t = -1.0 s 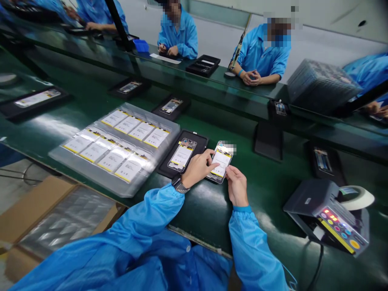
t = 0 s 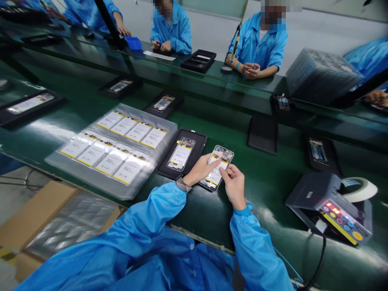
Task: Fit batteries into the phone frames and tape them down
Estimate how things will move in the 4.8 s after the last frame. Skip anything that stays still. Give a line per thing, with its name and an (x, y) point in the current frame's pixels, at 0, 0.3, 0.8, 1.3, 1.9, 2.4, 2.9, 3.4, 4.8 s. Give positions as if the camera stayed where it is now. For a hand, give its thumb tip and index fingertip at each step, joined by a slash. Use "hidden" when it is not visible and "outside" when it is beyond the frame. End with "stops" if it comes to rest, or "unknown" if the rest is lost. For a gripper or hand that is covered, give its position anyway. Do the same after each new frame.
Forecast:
white battery with yellow edges: (215, 171) (217, 173) (216, 174) (217, 177) (215, 175) (220, 174) (221, 174) (221, 174) (223, 172)
small piece of white tape: (321, 226) (321, 226) (321, 226) (321, 226) (321, 226) (321, 226) (321, 226) (322, 228) (222, 187)
left hand: (223, 161)/(222, 161) (225, 164)/(223, 161) (225, 165)/(224, 162) (224, 167)/(224, 166) (228, 164)/(221, 168) (227, 174)/(227, 167) (229, 176)/(226, 165) (229, 175)/(227, 166) (229, 172)/(227, 162)
right hand: (220, 167)/(221, 166) (223, 166)/(223, 164) (225, 166)/(224, 167) (226, 167)/(226, 169) (232, 169)/(231, 172) (331, 233)/(325, 237) (325, 223)/(323, 233) (323, 224)/(325, 236) (225, 186)/(226, 190)

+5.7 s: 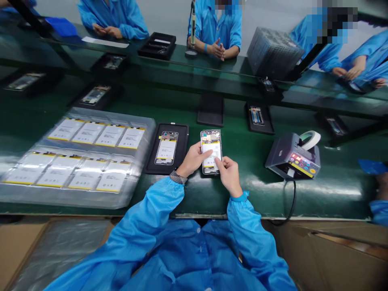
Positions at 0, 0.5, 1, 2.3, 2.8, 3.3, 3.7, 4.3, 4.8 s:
white battery with yellow edges: (211, 153) (221, 156) (216, 122) (190, 104) stops
open phone frame: (211, 152) (220, 154) (216, 120) (191, 102) stops
white battery with yellow edges: (57, 171) (57, 171) (57, 171) (57, 171) (51, 178) (33, 176) (15, 145) (219, 148) (219, 148)
open phone frame: (257, 116) (257, 116) (257, 116) (257, 116) (253, 114) (249, 112) (246, 111) (224, 149) (225, 148)
small piece of white tape: (214, 165) (217, 156) hidden hidden hidden hidden hidden hidden hidden
left hand: (216, 152)/(213, 144) (217, 151)/(215, 150) (208, 122)/(205, 125) (90, 143)/(84, 149) (61, 171)/(53, 173) (50, 168)/(31, 171) (51, 148)/(39, 146) (218, 144)/(211, 145) (216, 148)/(210, 149)
right hand: (215, 158)/(218, 167) (216, 157)/(216, 158) (221, 140)/(219, 144) (251, 122)/(259, 117) unknown

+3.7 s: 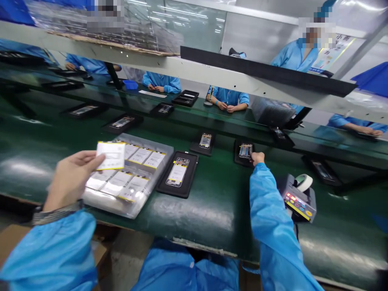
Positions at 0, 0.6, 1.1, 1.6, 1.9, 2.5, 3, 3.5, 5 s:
white battery with yellow edges: (110, 155) (222, 177) (223, 177) (220, 178) (217, 179) (218, 182) (220, 183) (219, 184) (226, 185)
open phone frame: (246, 150) (224, 176) (225, 176) (222, 176) (219, 178) (220, 177) (223, 178) (223, 179) (229, 182)
left hand: (115, 159)/(108, 157) (221, 174)/(216, 174) (219, 178)/(214, 177) (222, 181)/(217, 178) (221, 175)/(218, 176) (221, 176)/(219, 178) (222, 178)/(220, 180) (222, 178)/(219, 181) (225, 182)/(223, 183)
right hand: (249, 149)/(250, 152) (228, 182)/(225, 183) (225, 184)/(223, 185) (222, 185)/(221, 185) (220, 184)/(220, 186) (221, 178)/(221, 179) (224, 178)/(222, 182) (223, 179)/(222, 182) (275, 203)/(273, 209)

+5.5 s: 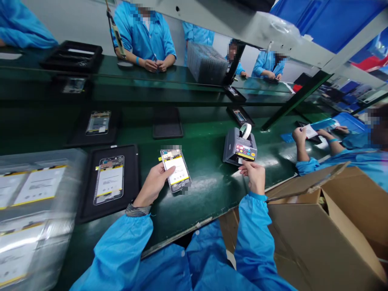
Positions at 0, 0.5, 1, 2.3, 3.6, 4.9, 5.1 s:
white battery with yellow edges: (176, 171) (176, 170) (174, 168) (174, 169) (180, 164) (168, 169) (168, 169)
open phone frame: (176, 169) (175, 169) (173, 166) (174, 167) (180, 162) (168, 166) (168, 166)
small piece of white tape: (241, 161) (241, 162) (199, 179) (182, 179) (186, 177) (173, 183) (173, 183)
left hand: (179, 167)/(177, 162) (178, 167)/(177, 163) (176, 166)/(175, 161) (176, 166)/(176, 161) (178, 172)/(177, 171) (162, 161)/(167, 162) (162, 162)/(167, 163)
right hand: (240, 159)/(242, 165) (240, 160)/(243, 166) (202, 177)/(203, 180) (182, 178)/(190, 178) (183, 173)/(184, 175) (174, 189)/(173, 182) (173, 188)/(173, 183)

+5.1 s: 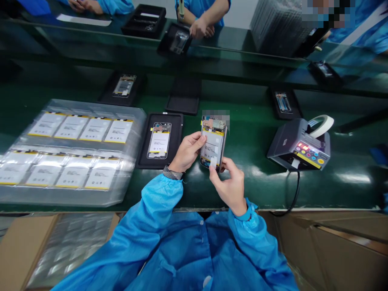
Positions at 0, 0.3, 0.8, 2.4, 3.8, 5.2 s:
white battery with yellow edges: (212, 146) (211, 147) (212, 146) (209, 120) (223, 152) (224, 150)
open phone frame: (212, 143) (211, 143) (213, 142) (209, 119) (222, 147) (225, 148)
black phone tray: (184, 95) (184, 95) (184, 95) hidden (231, 154) (231, 154)
small piece of white tape: (213, 162) (213, 163) (214, 161) hidden (228, 165) (228, 165)
right hand: (213, 167)/(213, 162) (214, 166)/(212, 162) (214, 165)/(213, 161) (211, 128)/(209, 131) (226, 168)/(225, 170) (230, 163)/(228, 170)

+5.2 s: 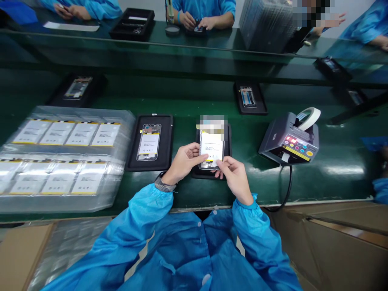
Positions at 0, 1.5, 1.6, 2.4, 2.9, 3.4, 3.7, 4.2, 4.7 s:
white battery with yellow edges: (212, 148) (212, 151) (211, 151) (207, 157) (212, 150) (215, 150) (216, 152) (214, 152) (218, 154)
open phone frame: (212, 145) (212, 145) (211, 144) (205, 151) (211, 145) (215, 146) (216, 148) (214, 149) (218, 152)
left hand: (212, 158)/(206, 152) (211, 161)/(207, 153) (211, 161)/(208, 153) (209, 166)/(205, 162) (211, 162)/(208, 154) (215, 162)/(211, 156) (216, 163)/(211, 157) (221, 166)/(213, 154) (217, 163)/(213, 158)
right hand: (217, 160)/(217, 168) (222, 172)/(222, 163) (221, 172)/(222, 164) (220, 174)/(220, 176) (218, 167)/(223, 175) (219, 166)/(224, 174) (220, 167)/(223, 174) (216, 166)/(219, 173) (221, 164)/(223, 170)

